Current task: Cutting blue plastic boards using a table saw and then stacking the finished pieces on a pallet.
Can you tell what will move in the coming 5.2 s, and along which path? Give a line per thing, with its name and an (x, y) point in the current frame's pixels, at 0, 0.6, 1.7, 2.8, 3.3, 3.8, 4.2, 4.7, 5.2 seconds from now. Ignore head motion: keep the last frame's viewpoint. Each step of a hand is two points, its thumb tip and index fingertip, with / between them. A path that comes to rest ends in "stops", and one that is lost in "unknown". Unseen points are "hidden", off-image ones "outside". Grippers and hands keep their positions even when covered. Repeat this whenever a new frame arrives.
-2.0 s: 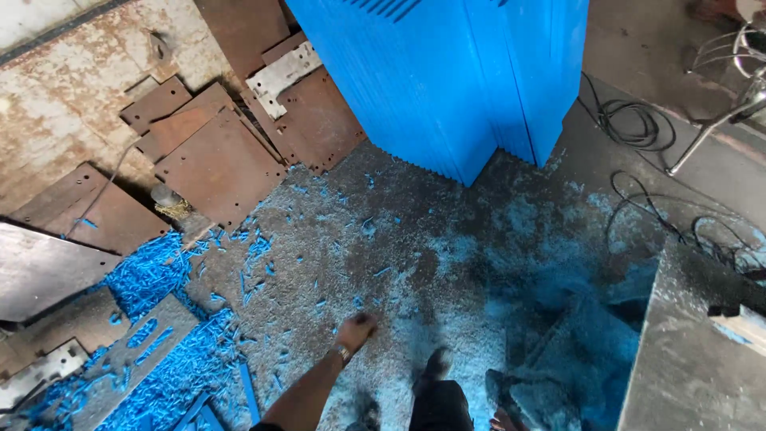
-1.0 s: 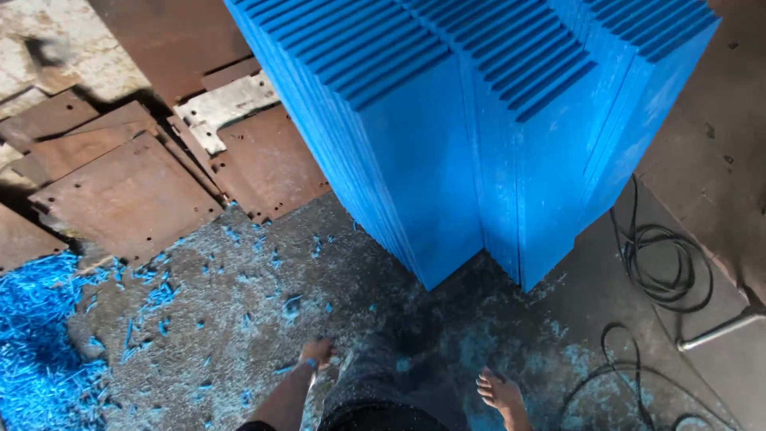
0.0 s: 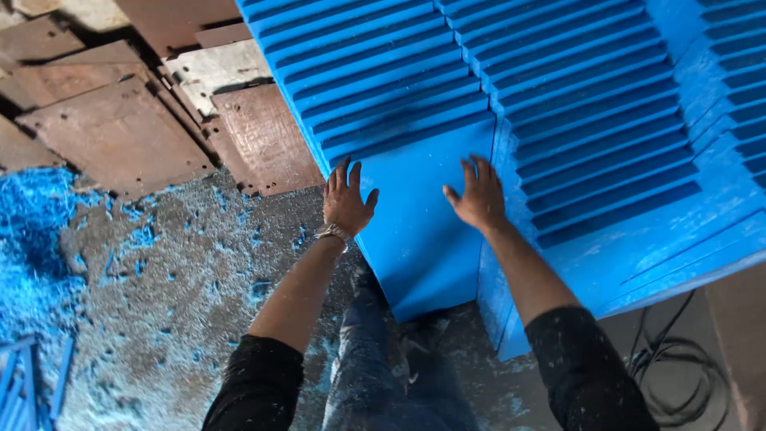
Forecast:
blue plastic board: (423, 218) (424, 218) (478, 309) hidden hidden outside outside outside outside
left hand: (375, 189)/(357, 162) (374, 175)/(356, 144) outside/(334, 392) unknown
right hand: (446, 189)/(462, 162) (442, 146)/(456, 109) (550, 306)/(569, 300) unknown

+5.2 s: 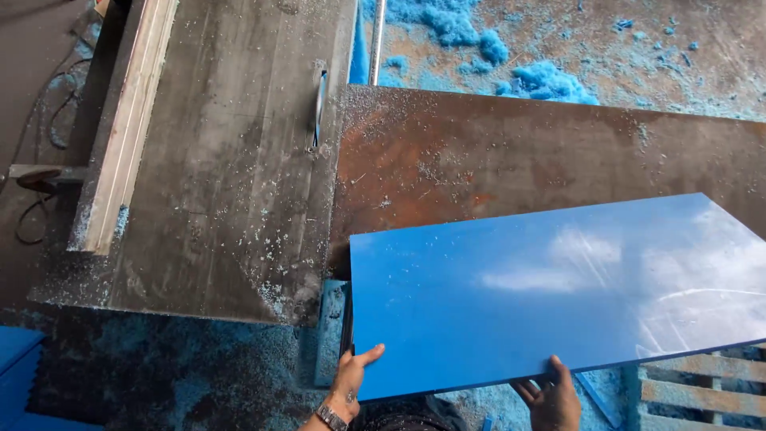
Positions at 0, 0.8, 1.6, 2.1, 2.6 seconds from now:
blue plastic board: (551, 293) (516, 162) (520, 114) stops
rusty metal sliding saw table: (569, 192) (532, 89) (341, 108) stops
left hand: (381, 347)/(380, 347) (396, 181)/(397, 194) (463, 180)/(458, 178) (526, 262)/(527, 268) (670, 284)/(662, 287)
right hand: (558, 357)/(546, 359) (573, 208)/(559, 211) (545, 182)/(533, 191) unknown

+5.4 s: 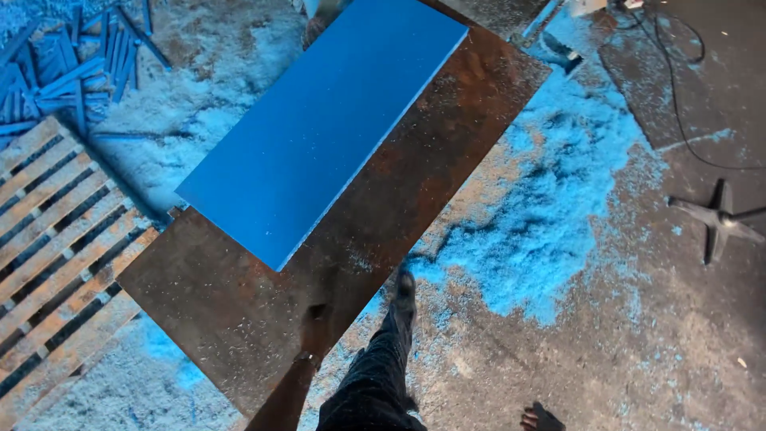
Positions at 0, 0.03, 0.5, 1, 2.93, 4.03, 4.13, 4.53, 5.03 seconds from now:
blue plastic board: (328, 126) (328, 126) (349, 111) (344, 92) outside outside outside outside outside
left hand: (328, 312)/(323, 310) (321, 305)/(315, 303) (300, 259)/(281, 281) (317, 214)/(290, 226) (350, 97)/(335, 105) (342, 86)/(330, 98) (334, 91)/(320, 102) (307, 82)/(291, 105) (306, 73)/(291, 94)
right hand: (535, 388)/(526, 398) (535, 388)/(526, 398) (514, 199)/(509, 218) (474, 61)/(482, 47) outside outside outside outside outside

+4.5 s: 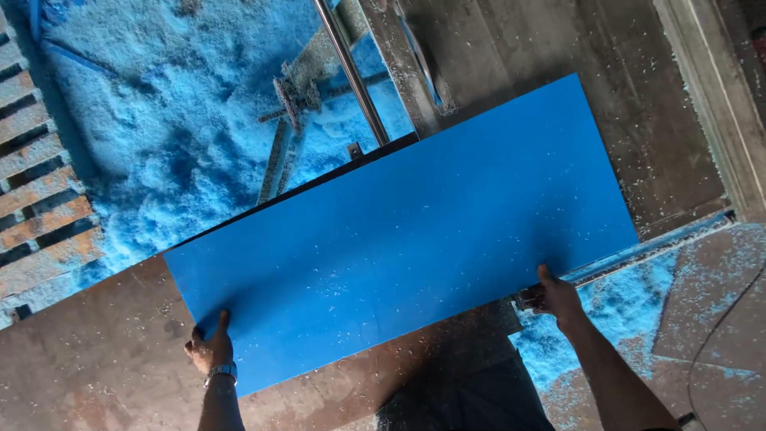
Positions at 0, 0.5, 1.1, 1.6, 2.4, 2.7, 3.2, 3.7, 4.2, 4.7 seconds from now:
blue plastic board: (407, 233) (397, 221) (389, 223) (394, 220) (414, 177) (415, 163) (403, 155) (386, 167) (393, 161) (416, 149)
left hand: (225, 313)/(200, 328) (229, 294)/(204, 311) (229, 295)/(205, 314) (231, 290)/(206, 314) (297, 274)/(254, 260) (344, 297)/(304, 255) (337, 283)/(301, 240) (337, 281)/(297, 240) (345, 277)/(298, 240) (348, 280)/(311, 241)
right hand: (541, 269)/(530, 291) (546, 247)/(536, 269) (555, 225)/(543, 239) (563, 222)/(550, 243) (546, 197)/(580, 187) (519, 218)/(531, 171) (513, 202)/(520, 150) (506, 199)/(510, 145) (504, 200)/(518, 146) (522, 199)/(527, 147)

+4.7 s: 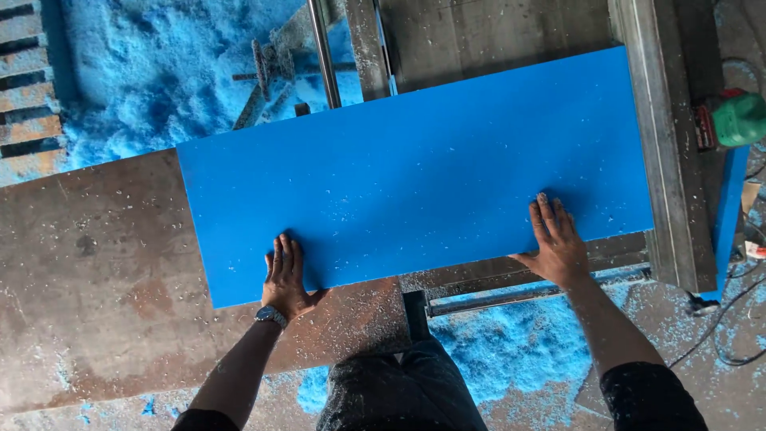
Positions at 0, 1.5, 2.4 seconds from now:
blue plastic board: (421, 177) (417, 167) (419, 158)
rusty metal sliding saw table: (180, 263) (182, 251) (186, 250)
left hand: (325, 287)/(297, 242) (323, 279)/(294, 232) (326, 272)/(295, 225)
right hand: (511, 252)/(529, 205) (513, 241)/(530, 195) (516, 231)/(532, 183)

